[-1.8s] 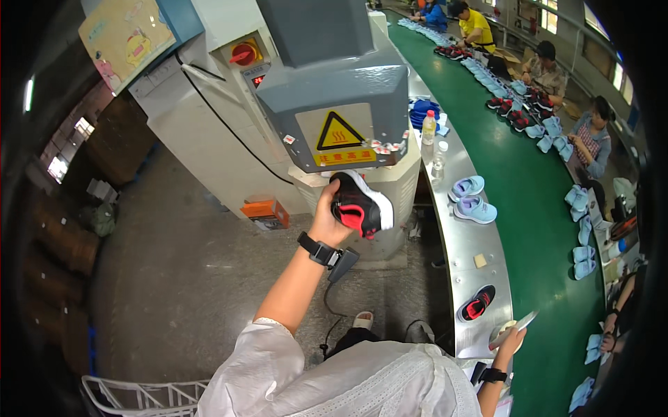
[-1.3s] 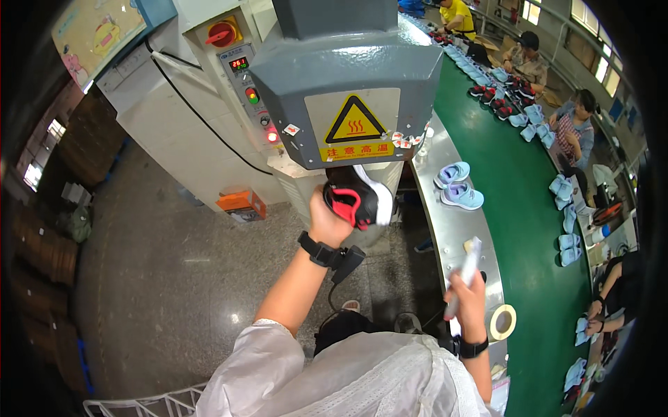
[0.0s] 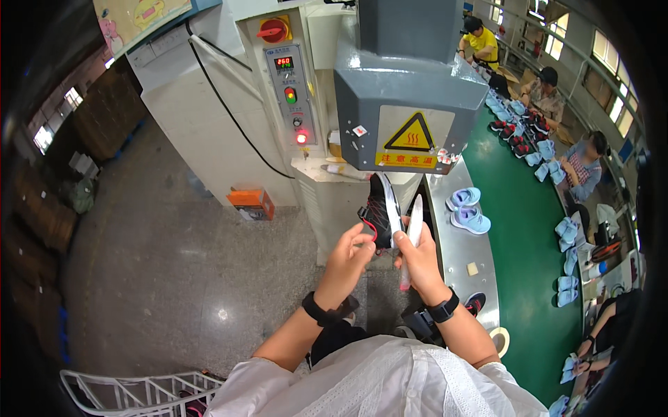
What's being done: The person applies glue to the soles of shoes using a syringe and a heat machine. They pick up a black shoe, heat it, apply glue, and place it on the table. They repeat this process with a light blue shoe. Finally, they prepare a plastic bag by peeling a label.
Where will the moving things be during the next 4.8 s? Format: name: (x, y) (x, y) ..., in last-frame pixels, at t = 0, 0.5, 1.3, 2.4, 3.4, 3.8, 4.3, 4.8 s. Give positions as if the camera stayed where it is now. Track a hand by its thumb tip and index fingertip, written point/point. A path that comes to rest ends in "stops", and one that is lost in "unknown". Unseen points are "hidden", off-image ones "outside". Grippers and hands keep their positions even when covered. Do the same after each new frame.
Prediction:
black and red shoe: (382, 212) (378, 210) (393, 186) (395, 174) (430, 275) (453, 304) (462, 298) (465, 298)
plastic-wrapped tool with red end: (412, 238) (413, 237) (421, 206) (426, 200) (471, 285) (477, 306) (483, 303) (476, 300)
left hand: (370, 244)/(353, 218) (341, 224)/(345, 210) (340, 167)/(355, 159) (339, 156)/(359, 147) (414, 253)/(415, 242) (458, 280)/(452, 265) (471, 281)/(464, 262) (473, 281)/(466, 261)
right hand: (398, 235)/(401, 224) (399, 230)/(399, 221) (411, 182)/(404, 188) (418, 170)/(410, 182) (473, 291)/(452, 288) (483, 318)/(492, 320) (486, 313)/(493, 319) (478, 311)/(486, 319)

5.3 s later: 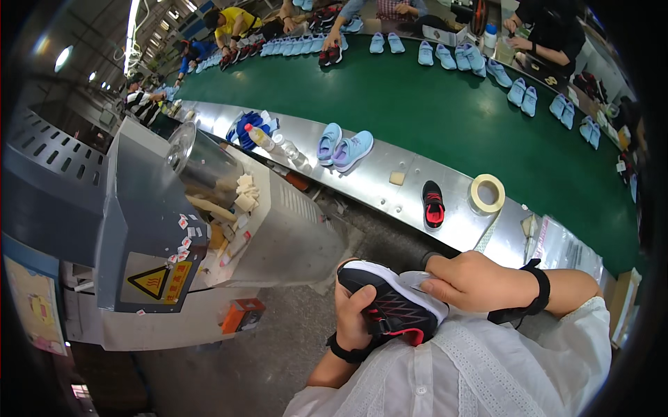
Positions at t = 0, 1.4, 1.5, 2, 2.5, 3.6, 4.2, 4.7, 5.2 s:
black and red shoe: (392, 302) (411, 203) (418, 194) (471, 200) (275, 61) hidden hidden hidden hidden
black and red shoe: (432, 204) (434, 196) (441, 192) (478, 202) (285, 76) hidden hidden hidden hidden
plastic-wrapped tool with red end: (416, 279) (438, 213) (444, 212) (507, 188) hidden (442, 189) (465, 229) hidden hidden
left hand: (371, 286)/(365, 264) (419, 212)/(394, 196) (432, 214)/(419, 193) (482, 217)/(475, 212) (264, 57)/(261, 65) (437, 208)/(438, 209) (462, 239)/(459, 225) (350, 260)/(354, 263) (100, 253)/(95, 262)
right hand: (426, 287)/(439, 280) (441, 226)/(440, 212) (446, 224)/(444, 212) (498, 192)/(501, 186) (503, 155)/(506, 149) (444, 196)/(445, 187) (500, 273)/(496, 276) (480, 223)/(483, 216) (415, 245)/(415, 236)

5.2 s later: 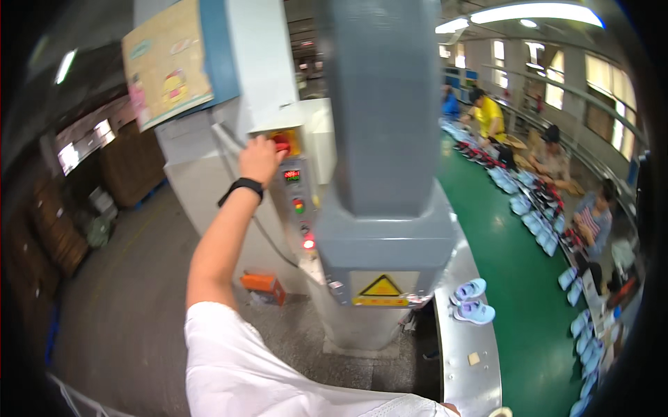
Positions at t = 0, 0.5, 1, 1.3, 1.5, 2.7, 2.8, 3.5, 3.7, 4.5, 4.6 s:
left hand: (283, 154)/(270, 151) (316, 208)/(314, 205) (391, 381)/(392, 381) outside outside outside outside outside outside outside outside
right hand: (434, 412)/(440, 408) outside outside outside outside outside outside outside unknown

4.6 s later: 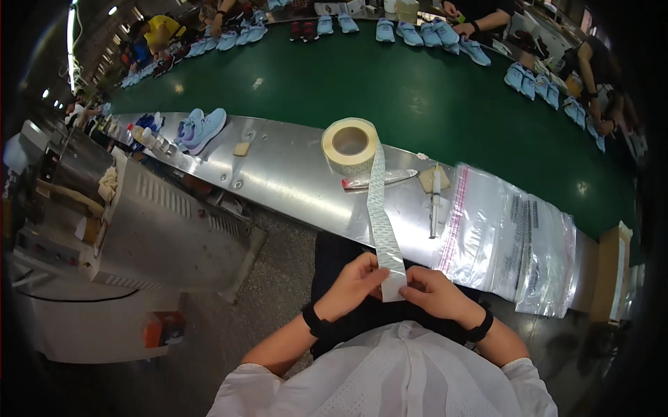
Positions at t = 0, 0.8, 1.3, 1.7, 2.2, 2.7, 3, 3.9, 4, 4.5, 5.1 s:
small white label: hidden hidden (400, 268) (376, 231) (414, 258) (442, 279) (478, 235) (553, 307) hidden hidden hidden
clear plastic bag: (484, 232) (484, 232) (484, 232) (484, 232) (484, 232) (476, 230) (480, 224) (546, 258) stops
left hand: (380, 264)/(383, 263) (370, 233)/(371, 217) (400, 275)/(402, 261) (373, 236)/(379, 233) (439, 273)/(452, 251) (436, 272)/(447, 254) (478, 224)/(493, 230) (317, 240)/(323, 238) (322, 247)/(326, 246) (399, 263)/(402, 257) (376, 240)/(382, 236)
right hand: (403, 293)/(404, 290) (416, 267)/(413, 262) (405, 278)/(404, 275) (418, 285)/(418, 283) (512, 276)/(520, 266) (465, 244)/(476, 246) (477, 248)/(479, 247) (562, 305)/(563, 299) (570, 311)/(576, 307) (418, 265)/(413, 261) (408, 264)/(410, 263)

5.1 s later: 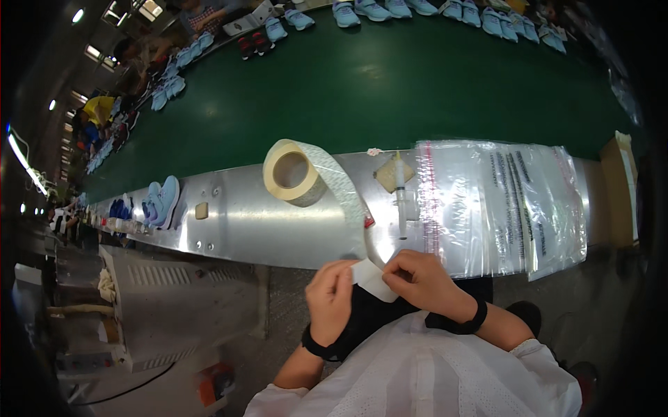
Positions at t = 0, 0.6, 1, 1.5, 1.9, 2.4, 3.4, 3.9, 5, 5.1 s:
roll of white labels: (292, 173) (292, 173) (292, 173) (292, 173) (286, 176) (290, 179) (280, 193) (287, 190) stops
small white label: (363, 273) (437, 237) (471, 218) (536, 228) (569, 240) hidden hidden hidden hidden hidden
clear plastic bag: (468, 208) (464, 204) (468, 193) (499, 197) (552, 189) (550, 208) stops
small white label: hidden hidden hidden hidden hidden hidden (393, 281) (414, 286) (465, 218) (469, 217)
clear plastic bag: hidden hidden hidden (470, 212) (470, 212) (470, 212) (470, 212) (470, 212) (467, 197) (469, 195)
left hand: (344, 270)/(349, 263) (441, 245)/(437, 225) (467, 201)/(474, 201) (340, 244)/(353, 228) (330, 283)/(336, 280) (334, 258)/(360, 256) (385, 285)/(388, 278) (410, 284)/(405, 279) (465, 204)/(470, 211) (469, 203)/(473, 212)
right hand: (388, 280)/(390, 277) (477, 217)/(476, 215) (505, 214)/(501, 213) (539, 229)/(538, 221) (569, 237)/(572, 226) (383, 284)/(389, 287) (398, 282)/(403, 280) (418, 286)/(418, 283) (499, 217)/(496, 218) (495, 219)/(493, 218)

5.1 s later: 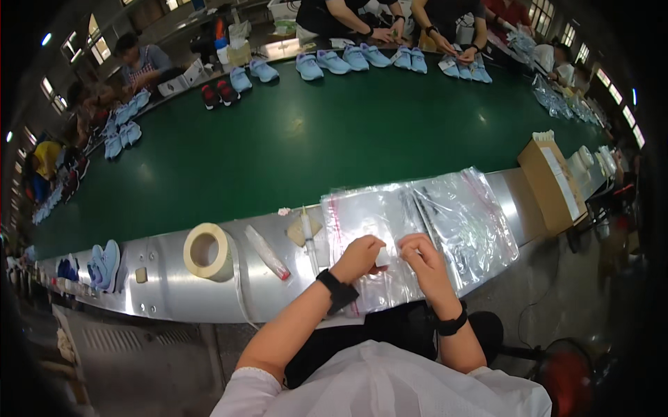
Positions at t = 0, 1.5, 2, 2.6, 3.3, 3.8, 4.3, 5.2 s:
clear plastic bag: (374, 238) (467, 226) stops
small white label: hidden hidden hidden hidden hidden (311, 327) (346, 298) (398, 249)
left hand: (380, 244)/(387, 251) (286, 339)/(295, 328) (311, 331)/(319, 334) (271, 329)/(280, 330) (292, 326)/(281, 324) (302, 326)/(304, 324) (359, 308)/(361, 287) (396, 240)/(405, 246)
right hand: (403, 254)/(401, 253) (329, 333)/(320, 324) (303, 322)/(299, 325) (331, 345)/(344, 335) (334, 322)/(333, 319) (323, 324)/(329, 323) (367, 266)/(381, 261) (412, 252)/(412, 244)

